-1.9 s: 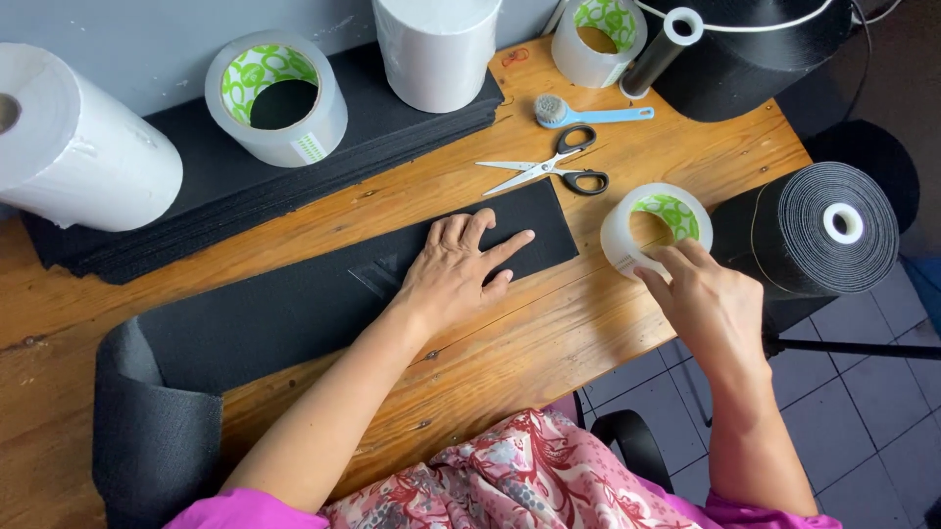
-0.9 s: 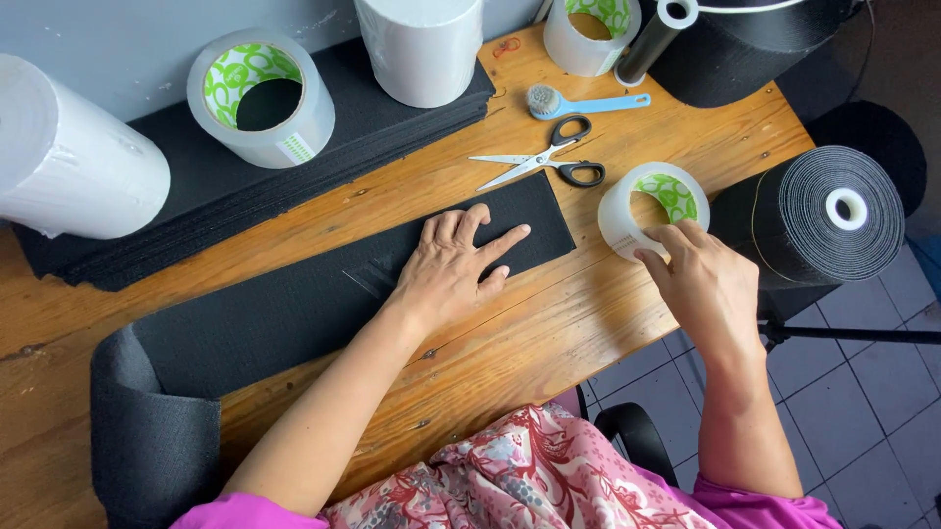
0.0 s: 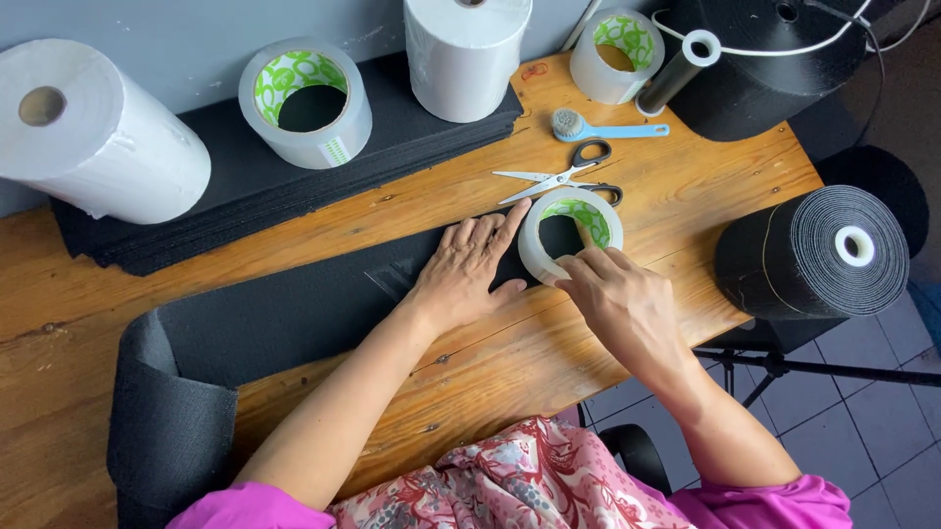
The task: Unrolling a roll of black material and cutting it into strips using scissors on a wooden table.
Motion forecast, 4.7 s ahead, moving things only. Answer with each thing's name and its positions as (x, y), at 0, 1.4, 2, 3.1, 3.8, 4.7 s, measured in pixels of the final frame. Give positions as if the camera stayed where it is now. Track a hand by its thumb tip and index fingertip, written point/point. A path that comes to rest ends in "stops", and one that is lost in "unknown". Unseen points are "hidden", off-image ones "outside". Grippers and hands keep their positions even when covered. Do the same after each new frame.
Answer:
clear tape roll with green core: (570, 237) (563, 262) (516, 247) stops
black-handled scissors: (562, 179) (562, 179) (565, 172) (463, 275) (418, 284) (492, 244)
partly unrolled roll of black material: (172, 433) (43, 501) outside (32, 522) (47, 502) (151, 485)
black strip with logo: (376, 287) (376, 287) (376, 287) (376, 287) (392, 294) (468, 267)
left hand: (522, 286)/(524, 202) (245, 408)/(237, 346) (133, 399)/(132, 373) (80, 427)/(49, 357) (41, 399)/(88, 372) (161, 364)/(197, 353)
right hand: (564, 280)/(570, 269) (553, 290)/(568, 263) (596, 187)/(589, 144) (445, 317)/(442, 304) (426, 308)/(407, 270) (499, 263)/(488, 257)

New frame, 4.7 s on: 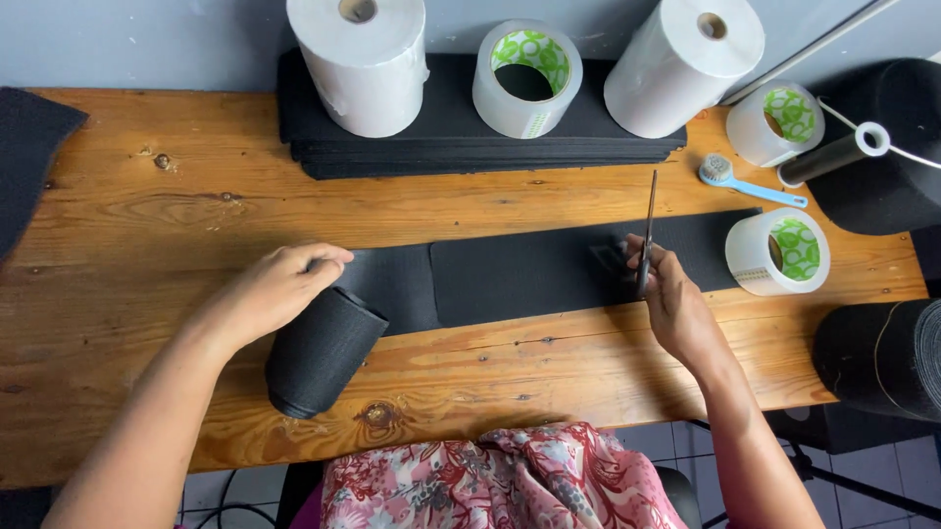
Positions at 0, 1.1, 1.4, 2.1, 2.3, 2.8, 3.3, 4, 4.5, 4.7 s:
black-handled scissors: (645, 250) (456, 267) (460, 261) stops
partly unrolled roll of black material: (324, 353) (393, 357) (377, 348) (320, 358) (277, 322) (227, 317) (141, 318) (215, 300) stops
left hand: (340, 257)/(353, 260) (414, 247)/(424, 223) (419, 241)/(441, 234) (340, 312)/(330, 303) (365, 326)/(360, 307) (305, 272)/(317, 240) (216, 269)/(239, 230) (420, 241)/(421, 227) (431, 245)/(424, 247) (428, 248)/(420, 253)
right hand: (644, 269)/(632, 261) (437, 291)/(432, 295) (441, 285)/(434, 289) (458, 302)/(445, 298) (448, 292)/(438, 292) (452, 289)/(441, 291) (461, 299)/(443, 289) (453, 288)/(442, 293) (446, 291)/(437, 295) (446, 288)/(436, 293)

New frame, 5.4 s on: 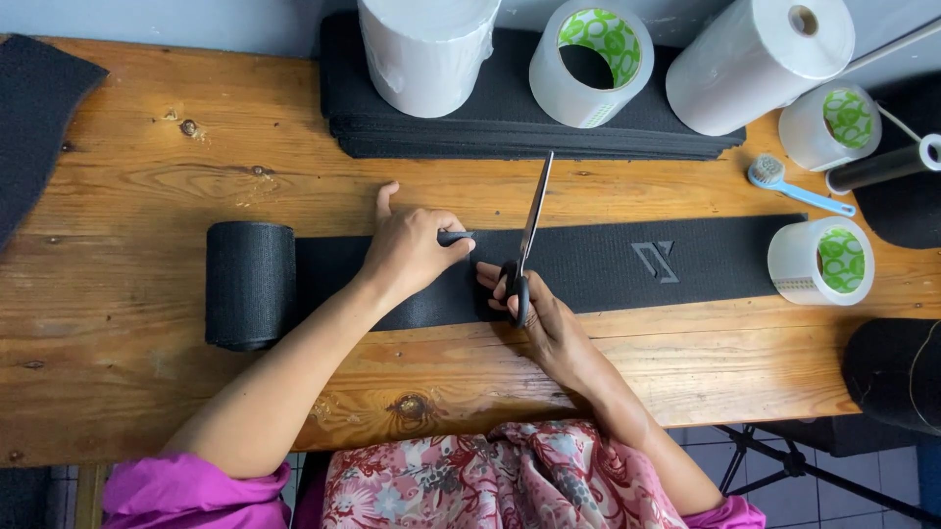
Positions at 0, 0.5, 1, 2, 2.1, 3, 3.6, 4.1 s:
black-handled scissors: (523, 257) (521, 259) (562, 258) (532, 261) (531, 266) (511, 379) stops
right hand: (503, 286)/(487, 291) (504, 289)/(488, 298) (538, 291)/(517, 294) (511, 292)/(506, 296) (510, 299)/(507, 302) (554, 330)/(552, 290) (516, 331)/(496, 255) (511, 328)/(499, 249)

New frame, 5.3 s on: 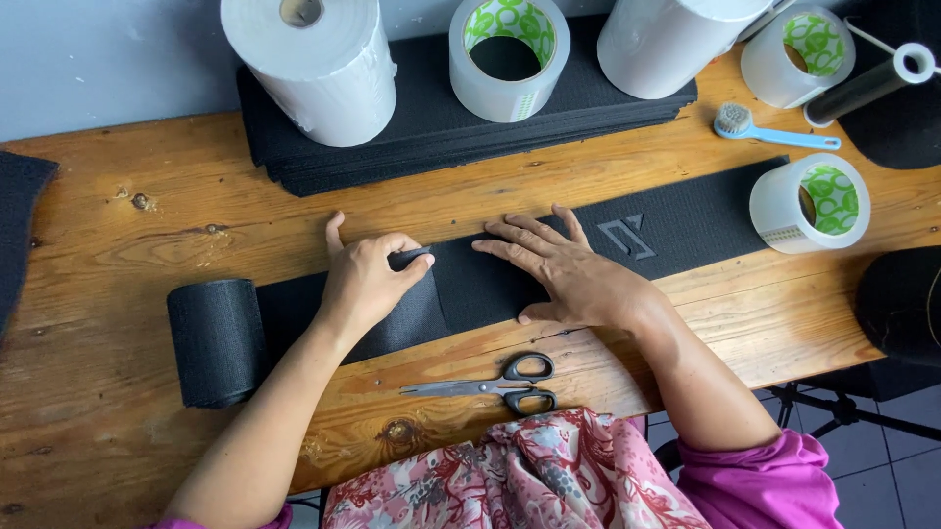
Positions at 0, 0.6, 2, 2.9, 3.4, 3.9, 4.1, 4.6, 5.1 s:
right hand: (522, 324)/(478, 246) (543, 327)/(502, 245) (600, 304)/(558, 231) (610, 305)/(564, 226) (663, 285)/(619, 204) (664, 284)/(617, 206) (663, 284)/(621, 204) (700, 272)/(654, 188) (703, 271)/(651, 194)

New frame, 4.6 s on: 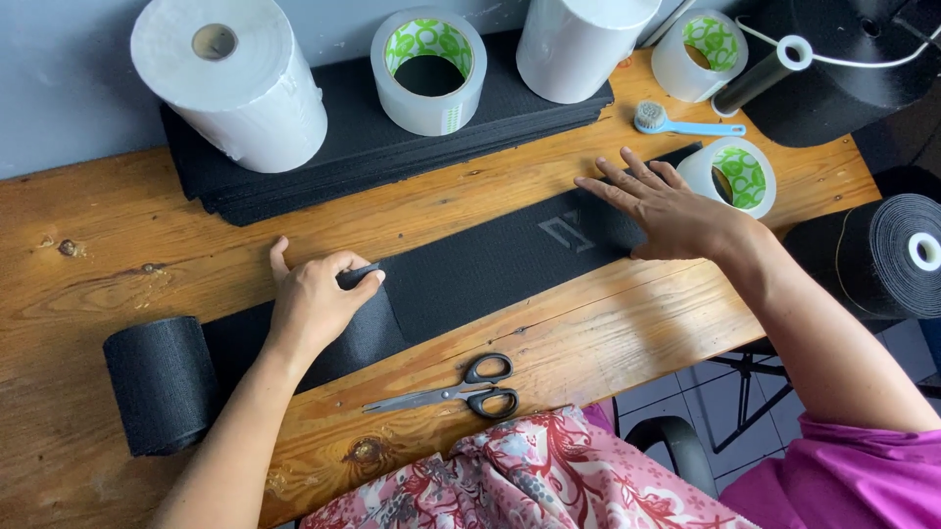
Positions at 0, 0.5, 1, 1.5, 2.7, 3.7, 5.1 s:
right hand: (636, 256)/(584, 183) (639, 255)/(583, 188) (649, 252)/(595, 186) (656, 248)/(603, 170) (425, 336)/(383, 252) (430, 345)/(378, 267) (421, 346)/(377, 254)

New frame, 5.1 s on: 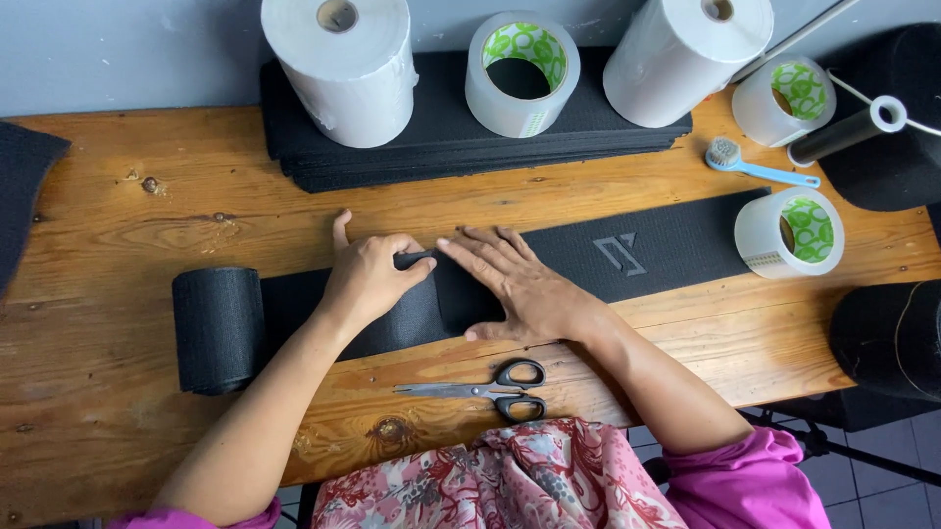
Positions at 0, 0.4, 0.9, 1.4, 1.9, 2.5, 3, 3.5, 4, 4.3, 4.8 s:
right hand: (465, 341)/(440, 244) (469, 334)/(448, 253) (466, 339)/(447, 264) (465, 348)/(439, 265) (461, 344)/(441, 263) (462, 346)/(442, 263) (462, 342)/(443, 263) (464, 342)/(423, 264) (463, 342)/(425, 263) (459, 343)/(441, 273) (463, 346)/(448, 302)

